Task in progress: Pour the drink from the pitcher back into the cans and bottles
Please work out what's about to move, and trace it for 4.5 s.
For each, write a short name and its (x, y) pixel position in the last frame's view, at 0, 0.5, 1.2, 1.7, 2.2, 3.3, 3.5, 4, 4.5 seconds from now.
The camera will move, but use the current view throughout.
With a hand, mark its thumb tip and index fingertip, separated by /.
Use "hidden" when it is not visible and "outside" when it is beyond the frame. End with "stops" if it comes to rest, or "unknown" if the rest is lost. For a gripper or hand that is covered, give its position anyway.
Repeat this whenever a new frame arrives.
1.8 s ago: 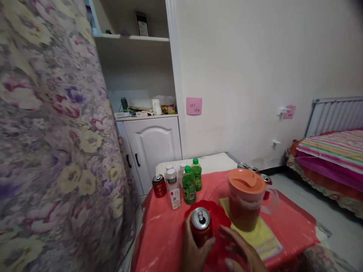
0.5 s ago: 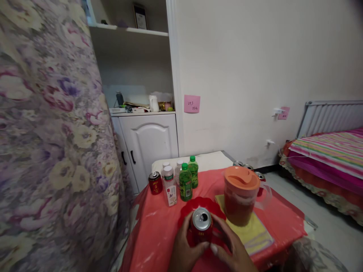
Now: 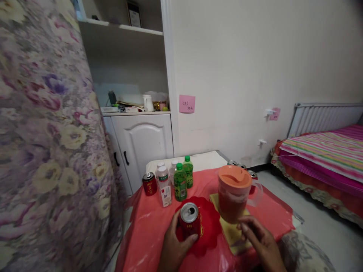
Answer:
red drink can: (190, 221) (193, 220) (194, 217) (190, 213) (195, 218) (195, 221) stops
clear pitcher with orange lid: (233, 194) (233, 194) (232, 195) (232, 195) (243, 215) (231, 224) stops
left hand: (194, 234)/(185, 210) (196, 232)/(186, 209) (196, 232)/(187, 208) (194, 226)/(186, 203) (199, 233)/(192, 205) (199, 240)/(193, 207) stops
right hand: (243, 224)/(240, 222) (266, 200)/(263, 195) unknown

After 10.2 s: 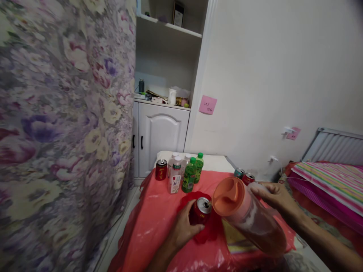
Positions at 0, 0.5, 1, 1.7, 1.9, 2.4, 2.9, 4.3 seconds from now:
red drink can: (201, 212) (200, 212) (200, 212) (201, 213) (202, 214) (200, 209) (195, 203) (202, 206)
clear pitcher with orange lid: (248, 215) (247, 215) (246, 216) (243, 218) (242, 218) (253, 203) (239, 192) (242, 193)
left hand: (201, 228)/(200, 200) (201, 228)/(200, 200) (201, 228)/(200, 200) (204, 228)/(201, 200) (202, 229)/(200, 200) (202, 221)/(197, 197) (199, 212)/(191, 194) (205, 217)/(199, 196)

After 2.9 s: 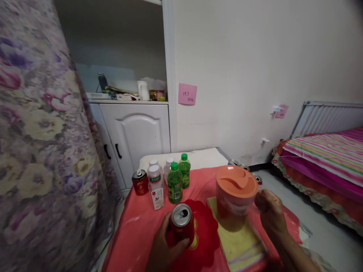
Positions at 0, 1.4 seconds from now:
red drink can: (183, 224) (191, 228)
left hand: (187, 238)/(177, 212) (195, 246)/(187, 213)
right hand: (262, 190)/(265, 204) (215, 260)/(215, 224)

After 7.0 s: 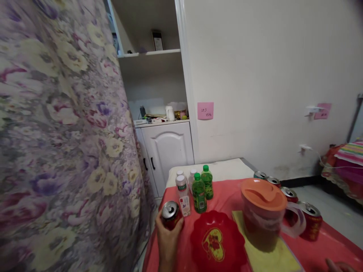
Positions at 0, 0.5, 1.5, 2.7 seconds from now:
red drink can with black top band: (171, 216) (203, 231) (214, 236) (210, 231)
left hand: (179, 215)/(164, 210) (213, 239)/(197, 217) (217, 252)/(208, 221) (213, 241)/(203, 217)

